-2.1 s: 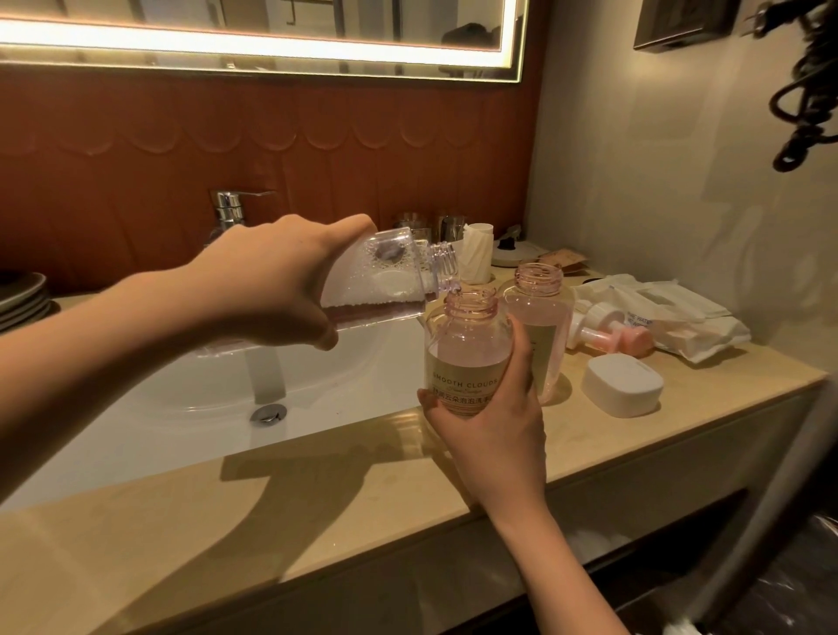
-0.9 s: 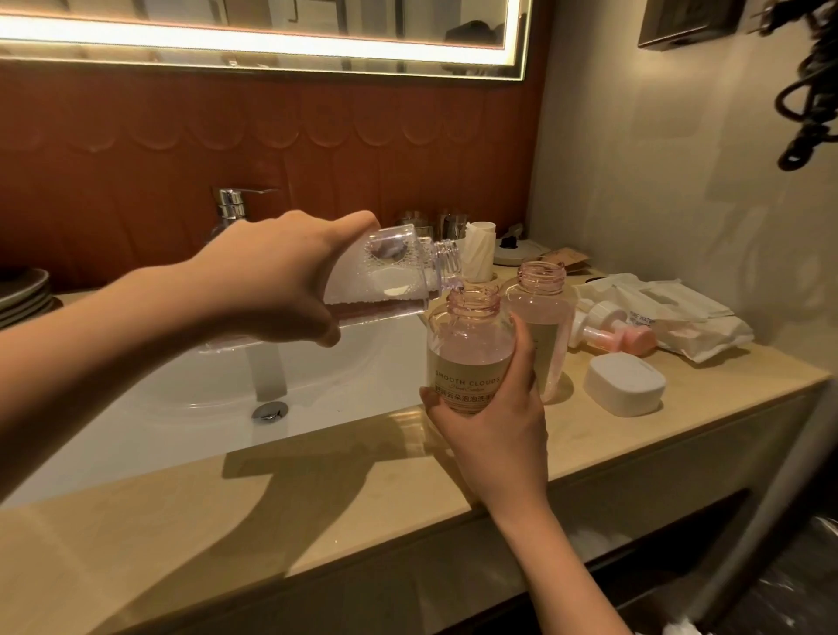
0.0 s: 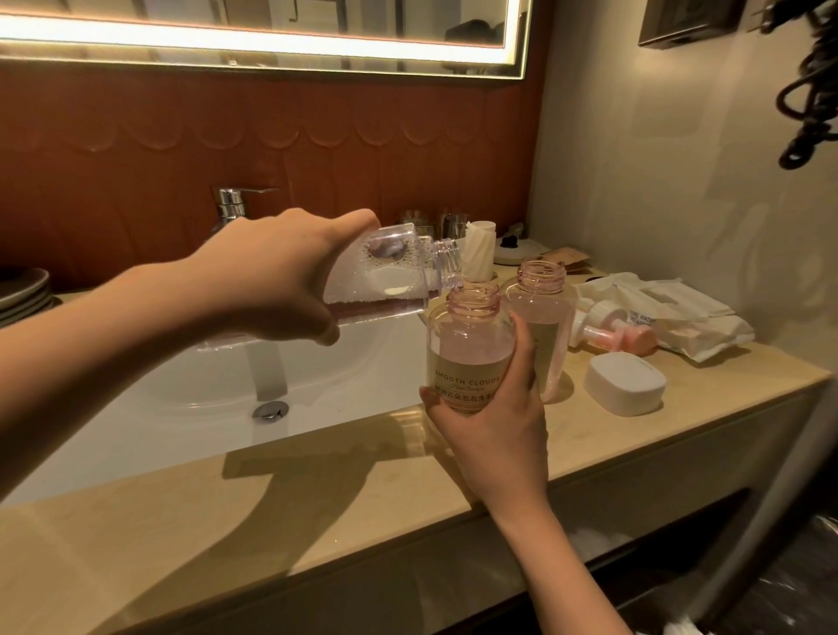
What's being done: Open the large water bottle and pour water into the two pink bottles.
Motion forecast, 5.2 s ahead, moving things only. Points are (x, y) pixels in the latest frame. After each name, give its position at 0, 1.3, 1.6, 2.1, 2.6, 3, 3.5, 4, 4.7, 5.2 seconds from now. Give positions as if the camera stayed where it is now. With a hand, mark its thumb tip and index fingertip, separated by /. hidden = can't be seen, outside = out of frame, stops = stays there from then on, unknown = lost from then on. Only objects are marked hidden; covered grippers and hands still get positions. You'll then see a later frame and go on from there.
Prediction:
large clear water bottle: (327, 285) (328, 285) (327, 285) (328, 289) (335, 331) (337, 346) (294, 351) (301, 359) (310, 349) (338, 328)
left hand: (342, 329)/(380, 207) (341, 329)/(379, 207) (341, 327)/(378, 205) (344, 332)/(376, 211) (369, 371)/(373, 254) (381, 380)/(373, 248) (341, 396)/(338, 279) (349, 404)/(343, 290) (349, 394)/(353, 276) (363, 369)/(382, 263)
right hand: (421, 392)/(512, 306) (421, 393)/(511, 306) (421, 392)/(510, 307) (421, 393)/(510, 308) (421, 393)/(510, 309) (424, 402)/(497, 306) (412, 359)/(516, 284) (433, 365)/(496, 285) (420, 395)/(505, 299) (429, 406)/(512, 302)

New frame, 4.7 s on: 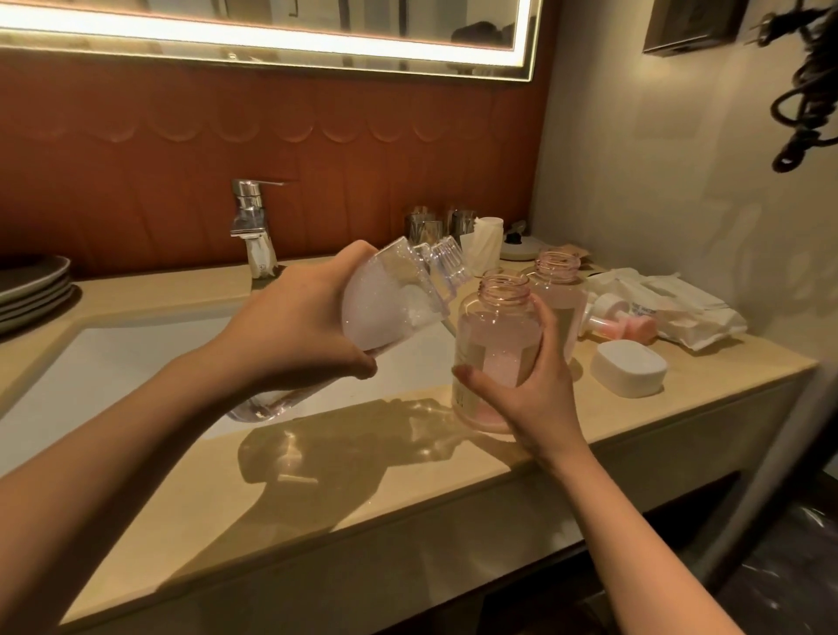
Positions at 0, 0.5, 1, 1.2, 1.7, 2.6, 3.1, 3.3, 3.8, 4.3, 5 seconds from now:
large clear water bottle: (348, 327) (372, 309) (376, 293) (373, 286) (374, 279) stops
left hand: (384, 368)/(388, 262) (395, 348)/(413, 251) (395, 336)/(420, 237) (392, 334)/(419, 229) (390, 329)/(420, 214) (384, 323)/(418, 199) (385, 324)/(419, 198) (387, 324)/(418, 203) (384, 326)/(421, 209) (387, 324)/(419, 196) (389, 324)/(421, 198)
right hand: (448, 371)/(522, 287) (451, 384)/(529, 289) (450, 382)/(529, 289) (450, 383)/(529, 290) (451, 383)/(530, 290) (449, 385)/(531, 291) (450, 385)/(531, 291) (451, 385)/(531, 291) (458, 372)/(531, 288) (518, 338)/(529, 286) (522, 345)/(506, 311)

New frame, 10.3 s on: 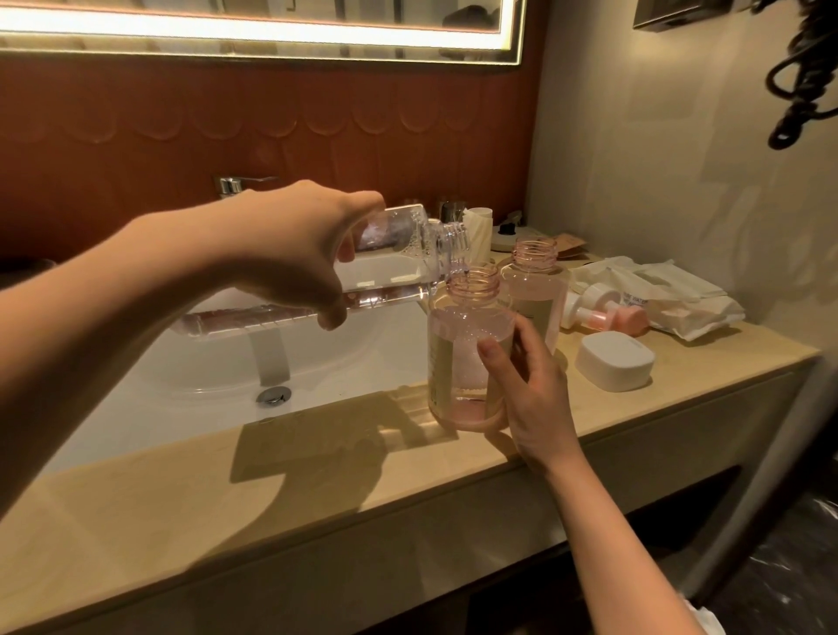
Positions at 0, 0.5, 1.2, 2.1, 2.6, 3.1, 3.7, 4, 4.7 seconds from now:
large clear water bottle: (335, 266) (332, 298) (341, 322) (285, 341) (317, 286) (323, 274) (315, 260) (315, 257) (315, 252)
left hand: (352, 322)/(388, 195) (360, 346)/(379, 210) (381, 359)/(375, 264) (334, 381)/(321, 272) (345, 321)/(357, 223) (350, 310)/(377, 216) (342, 294)/(378, 198) (344, 293)/(379, 196) (340, 287)/(377, 195)
right hand: (487, 339)/(479, 307) (489, 338)/(479, 309) (560, 316)/(537, 315) (495, 312)/(548, 246) (466, 310)/(507, 261) (453, 318)/(492, 263) stops

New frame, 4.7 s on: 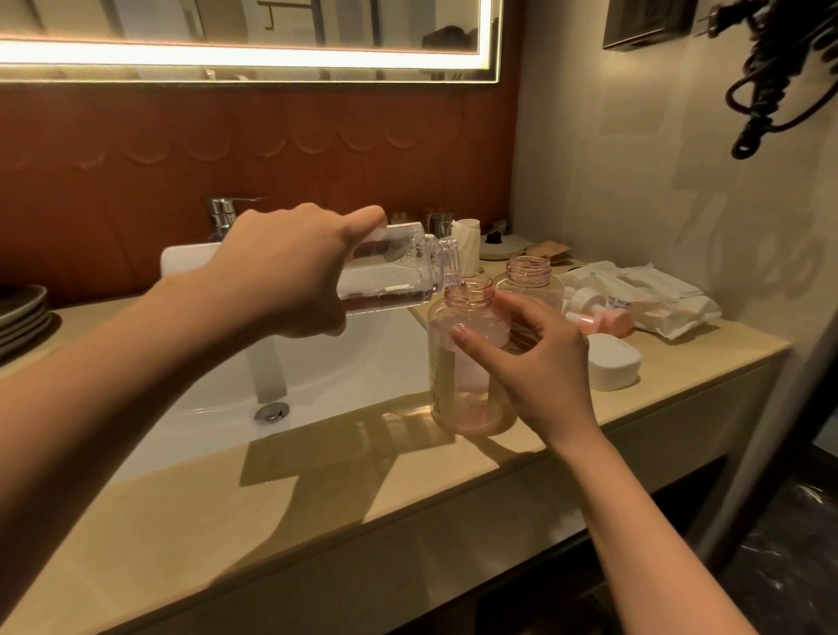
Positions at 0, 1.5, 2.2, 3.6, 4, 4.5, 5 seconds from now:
large clear water bottle: (317, 271) (330, 339) (282, 348) (311, 335) (328, 324) (334, 302) (333, 289)
pink bottle: (469, 357) (530, 299) stops
pink bottle: (529, 306) (527, 324) (510, 341) (478, 342) (485, 357) (469, 352) (469, 351)
left hand: (341, 304)/(374, 215) (364, 375)/(358, 273) (322, 386)/(306, 274) (345, 373)/(339, 275) (361, 360)/(359, 266) (362, 329)/(380, 245) (357, 321)/(383, 235)
right hand: (454, 329)/(489, 275) (497, 311)/(544, 253) (464, 327)/(521, 224) (438, 347)/(496, 271) (438, 388)/(509, 289) (435, 394)/(486, 292) (439, 393)/(484, 304)

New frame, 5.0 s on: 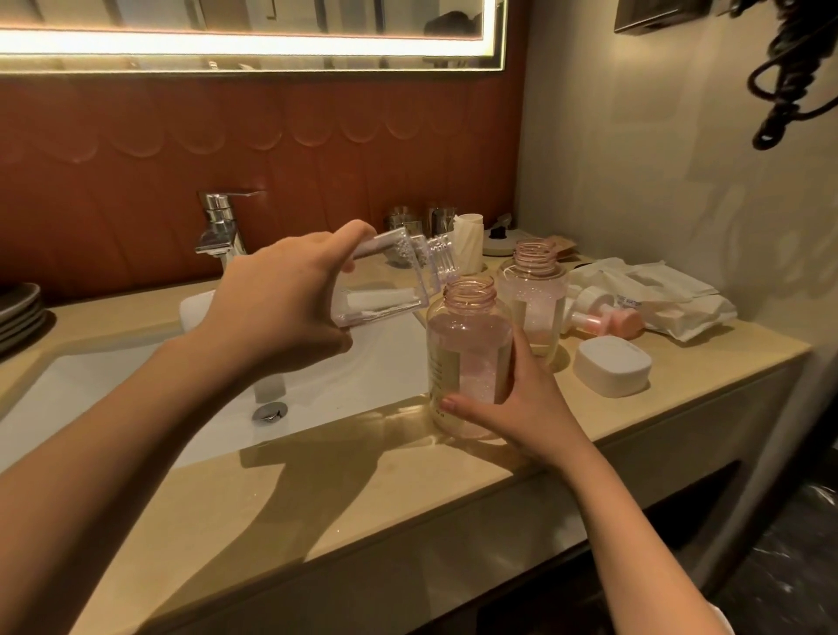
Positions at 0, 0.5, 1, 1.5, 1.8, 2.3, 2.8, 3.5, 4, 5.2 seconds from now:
large clear water bottle: (325, 292) (322, 280) (320, 272) (320, 269) (320, 267) stops
left hand: (350, 325)/(377, 234) (349, 310)/(378, 217) (345, 300)/(379, 205) (345, 298)/(378, 203) (343, 296)/(379, 200) (342, 298)/(379, 205) (340, 297)/(378, 203) (341, 290)/(382, 198) stops

